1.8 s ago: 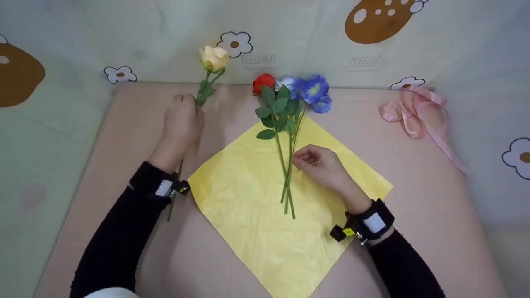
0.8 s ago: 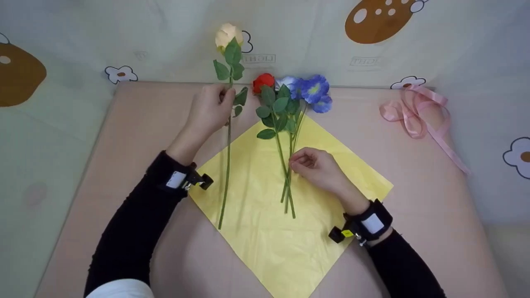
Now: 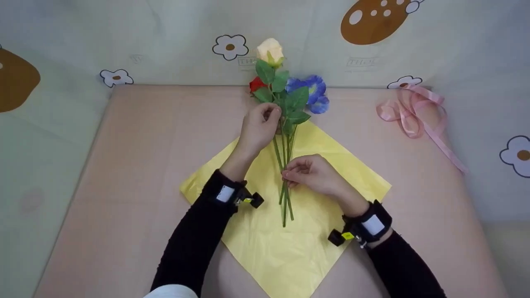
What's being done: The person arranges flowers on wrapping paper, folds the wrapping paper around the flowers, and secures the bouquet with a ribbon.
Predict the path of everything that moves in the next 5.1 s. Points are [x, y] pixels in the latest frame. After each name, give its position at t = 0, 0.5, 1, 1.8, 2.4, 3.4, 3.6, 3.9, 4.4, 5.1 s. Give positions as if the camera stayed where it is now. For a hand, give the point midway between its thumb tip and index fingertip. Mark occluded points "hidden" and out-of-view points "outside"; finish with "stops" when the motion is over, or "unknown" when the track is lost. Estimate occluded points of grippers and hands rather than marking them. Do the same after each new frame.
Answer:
cream rose with leafy stem: [277, 103] [285, 118] stops
left hand: [278, 112] [283, 128] [282, 134] [283, 131] [264, 151] [239, 216] [239, 221] [240, 225] [242, 219] [233, 216]
right hand: [281, 178] [284, 181] [285, 181] [285, 181] [305, 183] [328, 227] [327, 228] [328, 229] stops

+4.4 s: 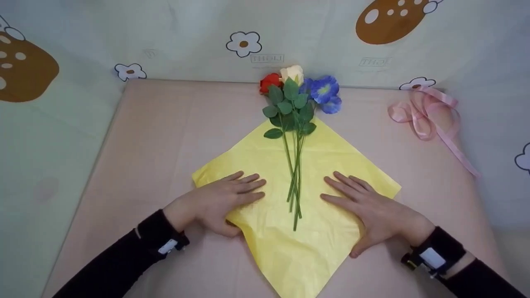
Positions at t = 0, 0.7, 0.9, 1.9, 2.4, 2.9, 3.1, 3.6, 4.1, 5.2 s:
yellow and orange wrapping paper: [295, 195] [294, 185] [294, 185] [295, 180] stops
left hand: [251, 215] [241, 212] [239, 213] [246, 205] [254, 200] [275, 215] [272, 215] [277, 214] [277, 214] [251, 216]
right hand: [335, 228] [332, 230] [334, 235] [338, 219] [329, 211] [309, 215] [310, 216] [309, 216] [310, 218] [338, 222]

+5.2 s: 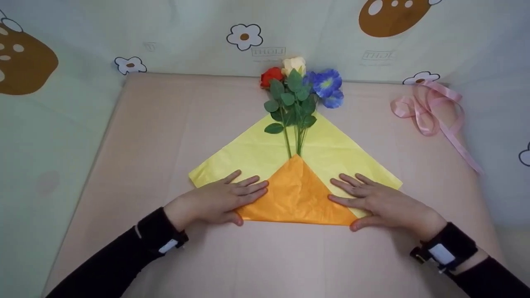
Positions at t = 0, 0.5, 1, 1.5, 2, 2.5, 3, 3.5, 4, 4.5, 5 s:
yellow and orange wrapping paper: [296, 174] [295, 174] [296, 174] [296, 174] [295, 174] [296, 174] [296, 174] [300, 174] [312, 174] stops
left hand: [251, 211] [267, 204] [275, 205] [274, 206] [272, 208] [218, 168] [199, 176] [234, 173] [271, 205] [279, 198] [280, 199]
right hand: [339, 217] [317, 209] [301, 210] [303, 211] [301, 215] [299, 214] [298, 215] [298, 216] [299, 216] [302, 218] [323, 209]

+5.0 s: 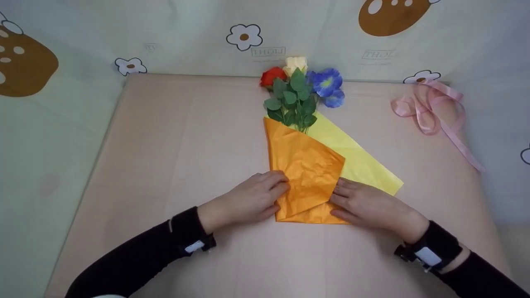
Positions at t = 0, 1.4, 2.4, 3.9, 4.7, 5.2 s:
left hand: [281, 199] [276, 166] [281, 180] [270, 152] [277, 176] [271, 166]
right hand: [325, 209] [293, 215] [299, 217] [285, 231] [305, 188] [307, 186]

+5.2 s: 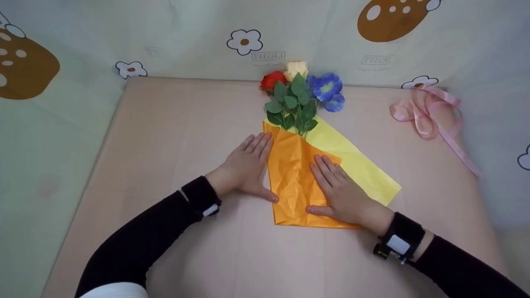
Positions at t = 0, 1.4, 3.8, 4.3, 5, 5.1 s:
yellow and orange wrapping paper: [314, 177] [314, 177] [315, 172] [293, 171] [288, 169] [289, 169]
left hand: [271, 169] [286, 185] [293, 192] [283, 181] [272, 173] [276, 177]
right hand: [307, 190] [320, 190] [327, 204] [304, 185] [292, 182] [292, 181]

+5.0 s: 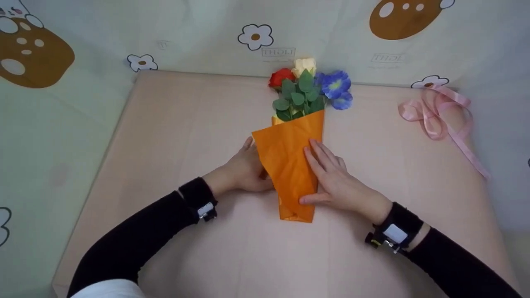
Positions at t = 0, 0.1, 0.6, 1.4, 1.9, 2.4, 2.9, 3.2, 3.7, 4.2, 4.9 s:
left hand: [279, 169] [283, 172] [285, 183] [286, 177] [289, 187] [299, 190] [302, 190] unknown
right hand: [299, 178] [299, 177] [295, 178] [292, 180] [297, 174] [303, 163] [310, 152] [315, 143] [306, 176] [302, 183] [292, 201]

